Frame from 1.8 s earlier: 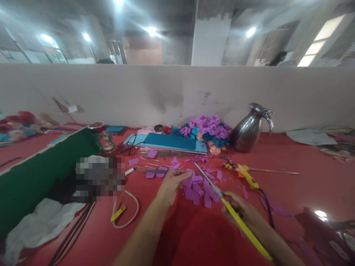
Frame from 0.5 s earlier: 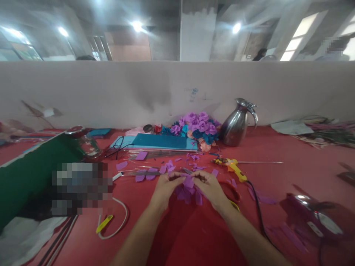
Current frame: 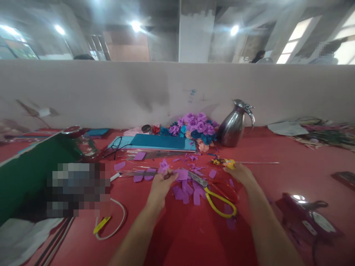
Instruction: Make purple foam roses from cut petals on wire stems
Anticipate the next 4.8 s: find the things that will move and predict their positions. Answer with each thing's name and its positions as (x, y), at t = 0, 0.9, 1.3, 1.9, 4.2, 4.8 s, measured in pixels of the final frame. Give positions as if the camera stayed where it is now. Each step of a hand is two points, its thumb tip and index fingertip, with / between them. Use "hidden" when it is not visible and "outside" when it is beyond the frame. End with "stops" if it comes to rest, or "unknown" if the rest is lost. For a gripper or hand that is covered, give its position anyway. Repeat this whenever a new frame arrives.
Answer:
yellow hot glue gun: (230, 164) (190, 182) (186, 184) (187, 183) (224, 166) (224, 166)
purple foam rose on wire stem: (164, 167) (160, 169) (161, 169) (162, 170) hidden (174, 159)
purple foam petal: (182, 174) (166, 187) (165, 188) (165, 186) (190, 169) (190, 163)
left hand: (181, 174)/(176, 176) (164, 184)/(161, 184) (165, 185)/(160, 184) (162, 189)/(162, 186) unknown
right hand: (226, 167)/(229, 171) (187, 189)/(184, 185) (183, 190)/(177, 183) (184, 189)/(181, 184) (190, 166)/(190, 167) (193, 160)/(195, 164)

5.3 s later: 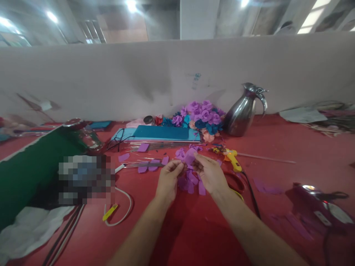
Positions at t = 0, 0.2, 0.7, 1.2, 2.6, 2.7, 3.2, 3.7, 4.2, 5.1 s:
right hand: (193, 154)/(194, 156) (194, 154)/(194, 156) (197, 151)/(196, 154) (193, 154)/(193, 157) (191, 156)/(188, 159) (195, 157)/(190, 157) (181, 165)/(185, 165) (185, 163)/(187, 162) (184, 164)/(187, 164) (183, 167)/(183, 163)

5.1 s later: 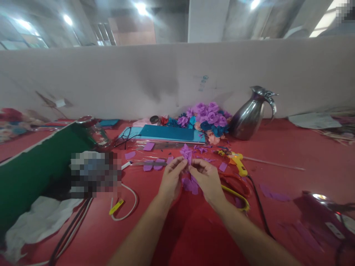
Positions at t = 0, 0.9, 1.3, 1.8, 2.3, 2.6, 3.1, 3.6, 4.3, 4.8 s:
purple foam rose on wire stem: (186, 152) (189, 154) (192, 154) (184, 160) (190, 164) (191, 165) (189, 166) (189, 166) (188, 164) (187, 157)
left hand: (188, 161)/(184, 160) (191, 164)/(189, 161) (194, 166)/(192, 162) (188, 166)/(185, 165) (189, 169)/(187, 165) (189, 168)/(187, 164) (188, 170)/(185, 163) (188, 170)/(185, 163) (188, 168)/(184, 162) (188, 165)/(183, 160)
right hand: (188, 167)/(189, 163) (192, 164)/(193, 163) (191, 163)/(195, 163) (192, 165)/(192, 165) (195, 165)/(195, 164) (197, 163)/(196, 165) (198, 159)/(197, 164) (196, 159)/(196, 165) (200, 158)/(199, 160) (189, 167)/(188, 163)

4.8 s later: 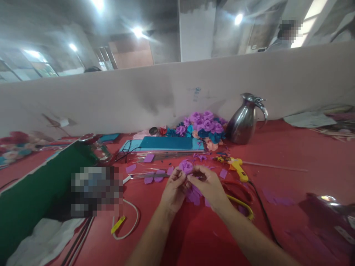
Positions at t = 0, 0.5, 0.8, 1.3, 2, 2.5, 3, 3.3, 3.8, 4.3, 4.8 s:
purple foam rose on wire stem: (186, 167) (188, 166) (187, 166) (186, 171) (187, 167) (184, 172) (184, 173) (186, 177) (177, 167) (178, 171) (179, 174)
left hand: (187, 175)/(182, 170) (189, 175)/(184, 171) (188, 175)/(184, 171) (190, 176)/(186, 172) (188, 175)/(185, 172) (187, 178)/(186, 175) (187, 178)/(186, 175) (188, 179)/(188, 179) (184, 174)/(181, 170) (186, 177)/(183, 174) (187, 179)/(183, 175)
right hand: (188, 177)/(187, 173) (188, 175)/(187, 172) (188, 174)/(189, 172) (189, 176)/(190, 176) (188, 177)/(188, 176) (187, 180)/(187, 182) (188, 180)/(185, 180) (188, 179)/(185, 179) (189, 177)/(189, 173) (190, 179)/(184, 178) (186, 179)/(183, 179)

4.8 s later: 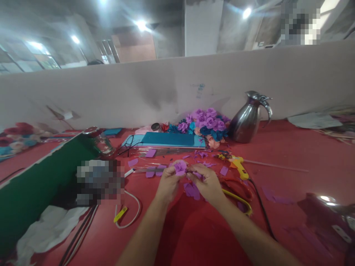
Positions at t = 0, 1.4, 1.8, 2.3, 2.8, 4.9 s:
purple foam rose on wire stem: (180, 168) (198, 180) (197, 180) (194, 178) (196, 177) (190, 172)
left hand: (188, 173)/(185, 170) (196, 179)/(197, 182) (193, 178)/(195, 183) (193, 175)/(195, 185) (195, 179)/(200, 178) unknown
right hand: (187, 173)/(184, 173) (195, 172)/(196, 178) (197, 168)/(198, 175) (196, 168)/(197, 174) (198, 168)/(199, 173) (199, 163)/(199, 169)

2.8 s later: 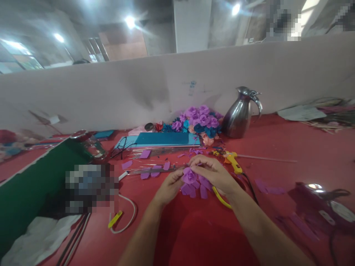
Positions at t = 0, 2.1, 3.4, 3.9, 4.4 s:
purple foam rose on wire stem: (190, 176) (184, 171) (174, 164) stops
right hand: (191, 167)/(192, 172) (192, 162)/(192, 168) (233, 195)/(220, 180) (224, 202)/(221, 180) (219, 206)/(213, 183)

